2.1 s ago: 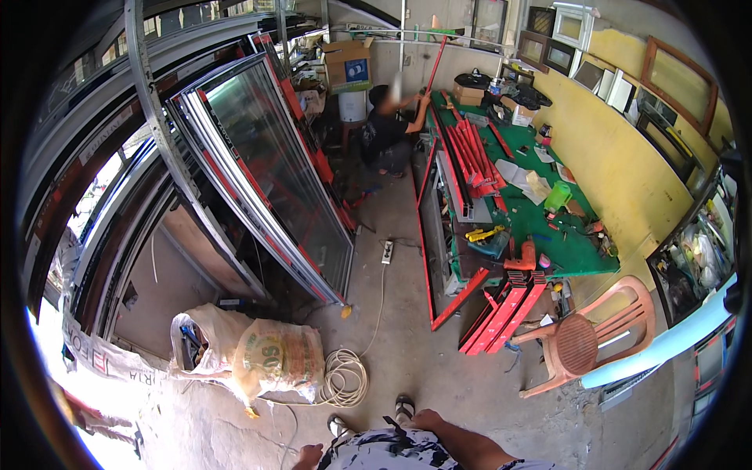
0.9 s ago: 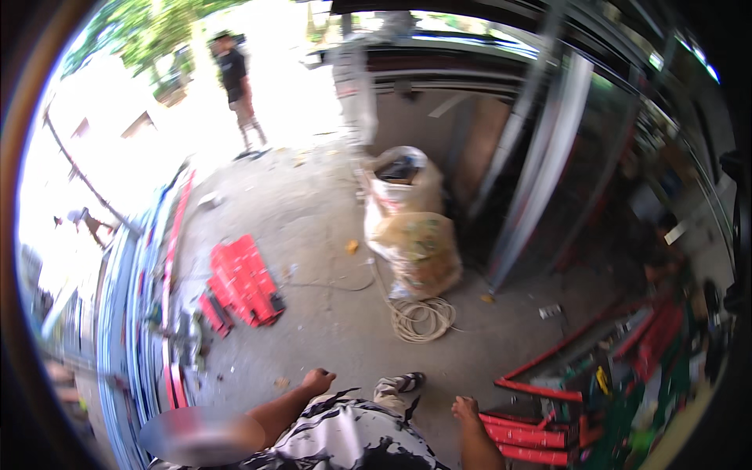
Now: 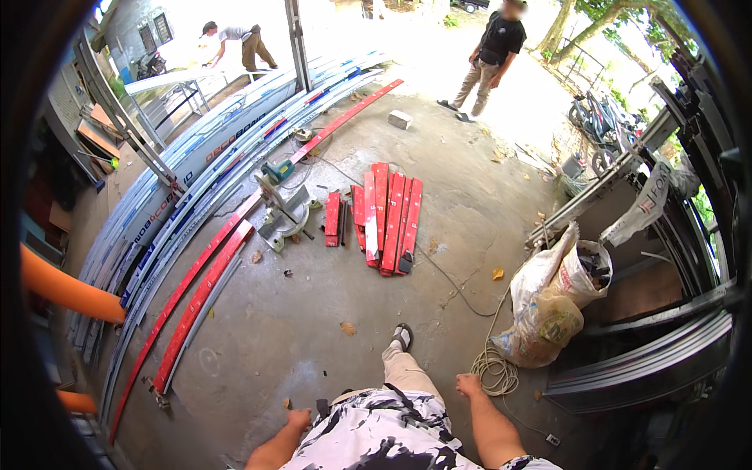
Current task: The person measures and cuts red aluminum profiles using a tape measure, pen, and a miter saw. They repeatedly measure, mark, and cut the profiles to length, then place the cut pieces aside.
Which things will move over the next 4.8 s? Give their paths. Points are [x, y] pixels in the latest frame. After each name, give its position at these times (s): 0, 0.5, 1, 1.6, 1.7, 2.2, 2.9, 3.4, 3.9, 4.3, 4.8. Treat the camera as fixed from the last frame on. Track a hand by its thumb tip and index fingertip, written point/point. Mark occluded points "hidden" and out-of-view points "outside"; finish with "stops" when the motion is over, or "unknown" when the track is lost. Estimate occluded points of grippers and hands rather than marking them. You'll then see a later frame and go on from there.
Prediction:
short red aluminum profile piece: [358, 206] [358, 206] [358, 206] [358, 206] [358, 206] [358, 206] [358, 206] [358, 206] [358, 206] [380, 208] [367, 225]
left hand: [312, 410]/[308, 414] [315, 318]/[316, 318] [338, 252]/[334, 261] [376, 245]/[363, 242] [375, 246]/[362, 242] [389, 253]/[374, 246] [398, 242]/[388, 246] [394, 241]/[384, 243] [392, 237]/[389, 238] [384, 221]/[379, 231] [362, 229]/[360, 230]
right hand: [456, 377]/[455, 379] [437, 307]/[439, 312] [416, 278]/[418, 282] [410, 245]/[421, 249] [410, 243]/[419, 251] [411, 246]/[414, 252] [402, 241]/[402, 244] [399, 237]/[405, 239] [399, 226]/[396, 235] [395, 225]/[398, 227] [400, 220]/[401, 223]

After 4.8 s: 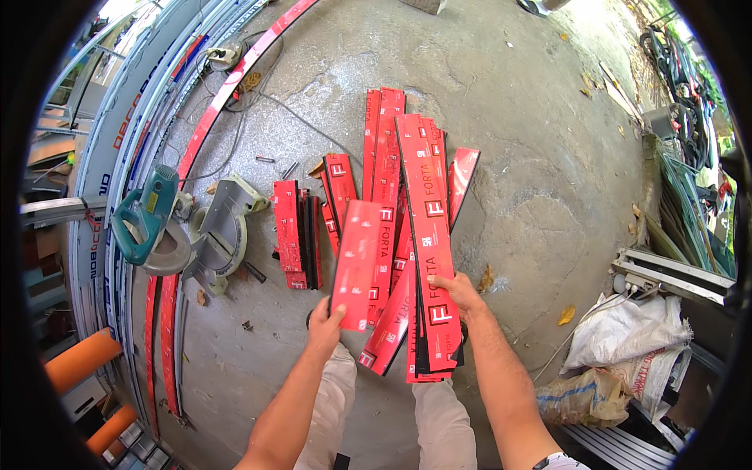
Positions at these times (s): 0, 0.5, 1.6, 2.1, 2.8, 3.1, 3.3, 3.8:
bundle of medium-length red aluminum profiles: [429, 244] [438, 262] outside outside outside outside outside outside
short red aluminum profile piece: [357, 264] [283, 261] stops
left hand: [343, 305]/[341, 294] [387, 328]/[391, 327] outside outside outside outside outside outside
right hand: [429, 277]/[431, 275] [434, 288]/[429, 286] outside outside outside outside outside outside

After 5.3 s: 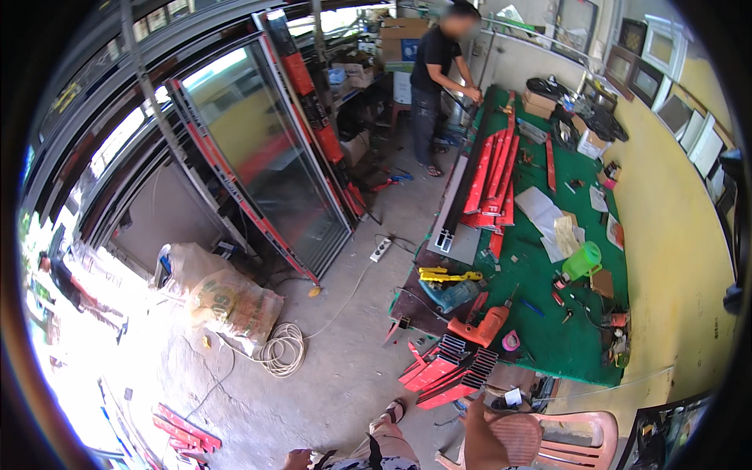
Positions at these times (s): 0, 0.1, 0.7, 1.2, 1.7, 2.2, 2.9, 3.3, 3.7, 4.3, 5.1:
bundle of long red aluminum profiles: [186, 429] [186, 429] [186, 429] [186, 429] [186, 429] [186, 429] [185, 428] [174, 426] [185, 420] [183, 421] [167, 451]
left hand: [310, 446]/[311, 448] [310, 449]/[309, 450] outside outside outside [181, 465]/outside [198, 436]/[201, 444] [191, 442]/[191, 446] [203, 437]/[204, 442] [193, 433]/[201, 438] [170, 456]/[175, 456]
right hand: [484, 392]/[475, 400] [472, 391]/[471, 397] [373, 413]/[384, 415] [249, 395]/[259, 389] [178, 409]/[185, 405] [175, 416]/[181, 415] [203, 435]/[209, 435] [195, 425]/[202, 425] [188, 424]/[195, 422] [186, 427]/[195, 425] [169, 453]/[177, 459]

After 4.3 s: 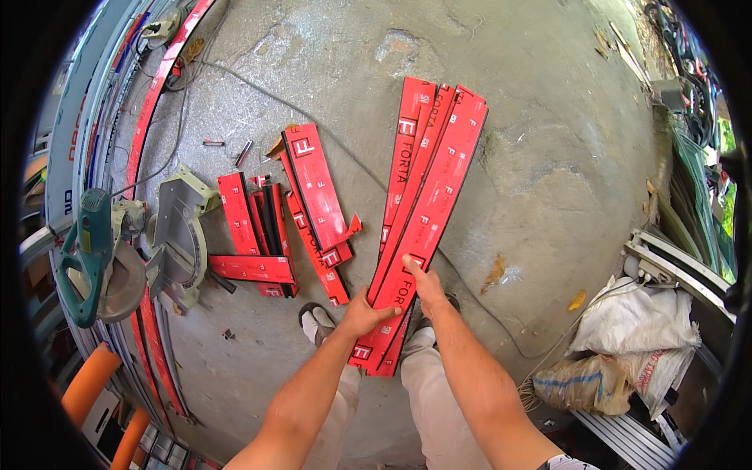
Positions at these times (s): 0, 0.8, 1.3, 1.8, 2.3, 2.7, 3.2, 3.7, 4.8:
bundle of long red aluminum profiles: [417, 223] outside outside outside outside outside outside outside outside
left hand: [399, 309]/[379, 295] outside outside outside outside outside outside outside outside
right hand: [405, 257]/[410, 257] outside outside outside outside outside outside outside outside

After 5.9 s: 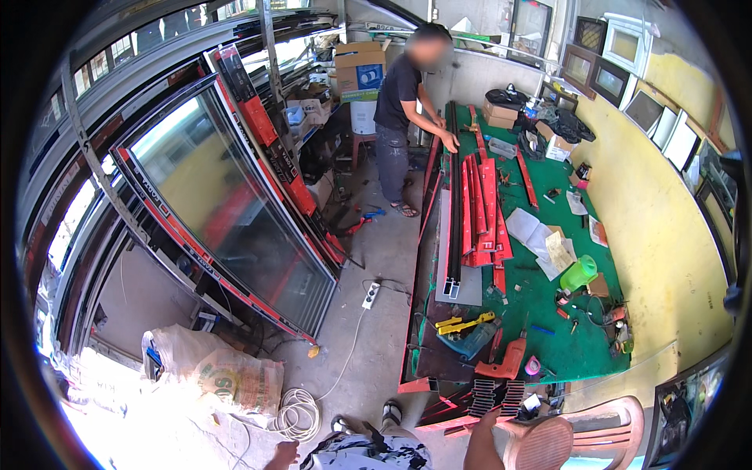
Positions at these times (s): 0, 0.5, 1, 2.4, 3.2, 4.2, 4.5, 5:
left hand: [301, 446]/[302, 449] [302, 451]/[301, 452] [300, 440]/[300, 441] outside outside outside outside outside
right hand: [501, 408]/[489, 415] [444, 438]/[446, 445] [427, 437]/[426, 442] outside outside outside outside outside

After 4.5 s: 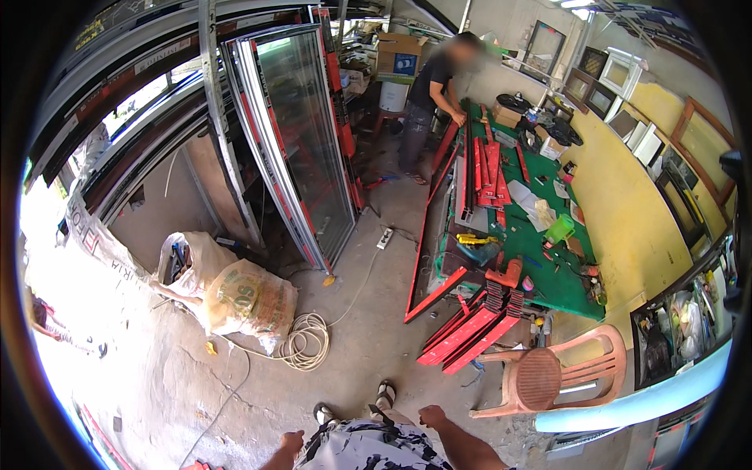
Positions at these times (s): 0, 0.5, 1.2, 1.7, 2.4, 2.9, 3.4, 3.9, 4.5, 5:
left hand: [304, 432]/[301, 437] [292, 429]/[292, 434] [281, 442]/[282, 446] [282, 439]/[282, 443] [278, 446]/[279, 449] [280, 444]/[281, 448] [286, 455]/[288, 458] outside outside outside
right hand: [416, 415]/[418, 419] [410, 414]/[412, 413] [395, 421]/[396, 424] [396, 424]/[398, 427] [388, 420]/[390, 423] [389, 420]/[391, 423] [388, 413]/[390, 415] [371, 383]/[377, 387] [320, 380]/[323, 381] [307, 438]/[310, 427]

